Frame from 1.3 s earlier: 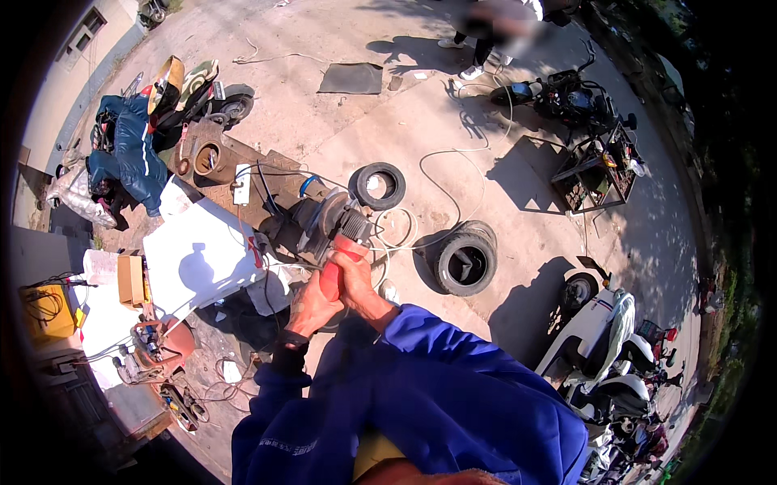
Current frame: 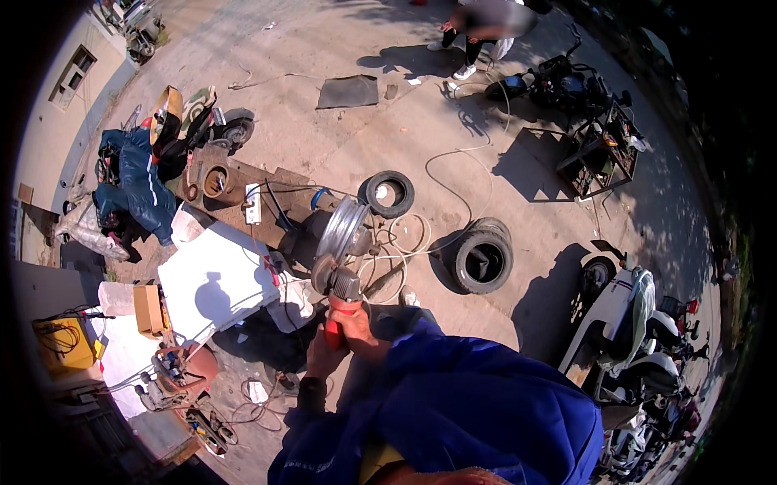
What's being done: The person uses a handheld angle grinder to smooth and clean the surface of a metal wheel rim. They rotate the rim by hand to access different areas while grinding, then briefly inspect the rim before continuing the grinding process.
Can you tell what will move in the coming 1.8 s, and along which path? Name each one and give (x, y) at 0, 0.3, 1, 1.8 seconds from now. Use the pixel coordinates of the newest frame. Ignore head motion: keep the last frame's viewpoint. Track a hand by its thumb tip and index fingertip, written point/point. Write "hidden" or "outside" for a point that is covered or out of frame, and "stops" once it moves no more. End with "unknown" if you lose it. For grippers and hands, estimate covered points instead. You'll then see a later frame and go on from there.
red angle grinder: (344, 302) (343, 288) (349, 293) (359, 248)
left hand: (350, 343)/(329, 330) (352, 335)/(330, 319) (355, 343)/(332, 327) (366, 309)/(340, 294)
right hand: (331, 314)/(331, 309) (331, 301)/(331, 295) (335, 306)/(335, 302) (348, 260)/(349, 259)

